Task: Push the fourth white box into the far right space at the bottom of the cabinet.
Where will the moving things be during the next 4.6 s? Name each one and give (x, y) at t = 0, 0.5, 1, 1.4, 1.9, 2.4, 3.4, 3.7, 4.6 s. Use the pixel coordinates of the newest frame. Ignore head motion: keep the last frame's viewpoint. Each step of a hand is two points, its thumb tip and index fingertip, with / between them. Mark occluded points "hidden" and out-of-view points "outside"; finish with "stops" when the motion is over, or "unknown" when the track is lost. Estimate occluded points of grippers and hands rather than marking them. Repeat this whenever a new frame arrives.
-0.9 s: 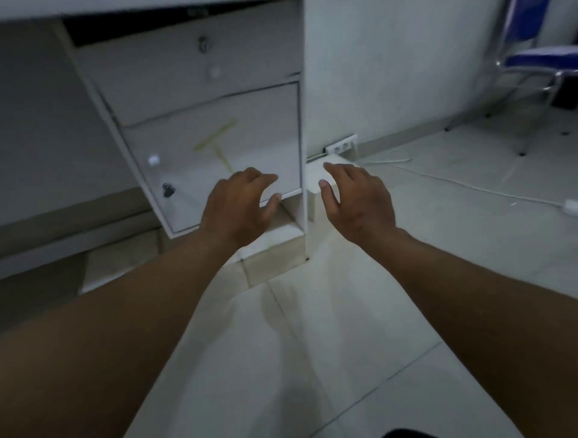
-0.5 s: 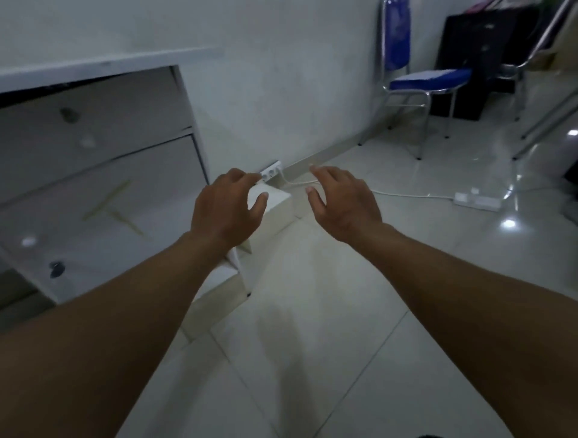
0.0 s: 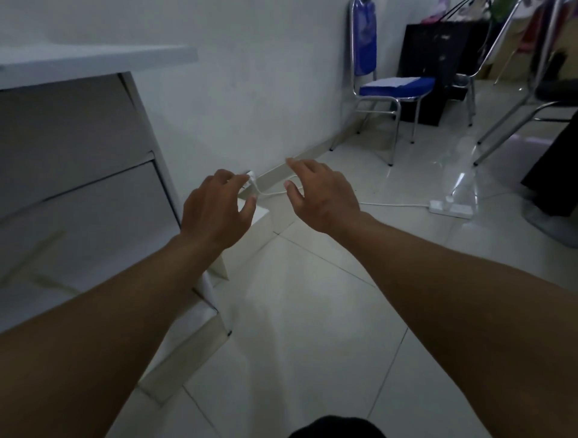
white cardboard box: (253, 231) (253, 231) (253, 231) (253, 231) (253, 231) (233, 222) (248, 214) (266, 208) (316, 201)
left hand: (253, 196)/(247, 176) (271, 180)/(261, 167) (278, 159)/(265, 151) (251, 168)/(238, 163) (232, 195)/(222, 194) (218, 222)/(197, 224) (236, 210)/(208, 212) (254, 204)/(225, 203) (298, 199)/(257, 193)
right hand: (289, 182)/(292, 157) (303, 170)/(302, 154) (304, 149)/(299, 140) (275, 155)/(271, 147) (251, 180)/(251, 174) (237, 205)/(239, 194) (256, 199)/(265, 186) (278, 193)/(289, 178) (332, 182)/(342, 163)

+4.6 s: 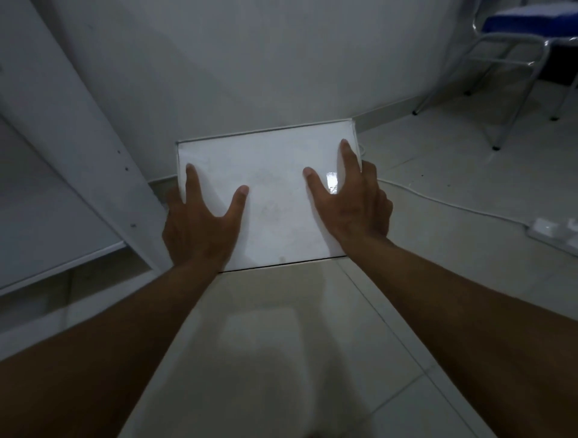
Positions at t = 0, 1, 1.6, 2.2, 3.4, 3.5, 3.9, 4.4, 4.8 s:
white cardboard box: (273, 196) outside outside outside outside outside outside outside outside
left hand: (243, 188)/(188, 165) outside outside outside outside outside outside outside outside
right hand: (311, 169)/(347, 139) (2, 406)/(96, 333) outside outside outside outside outside outside outside

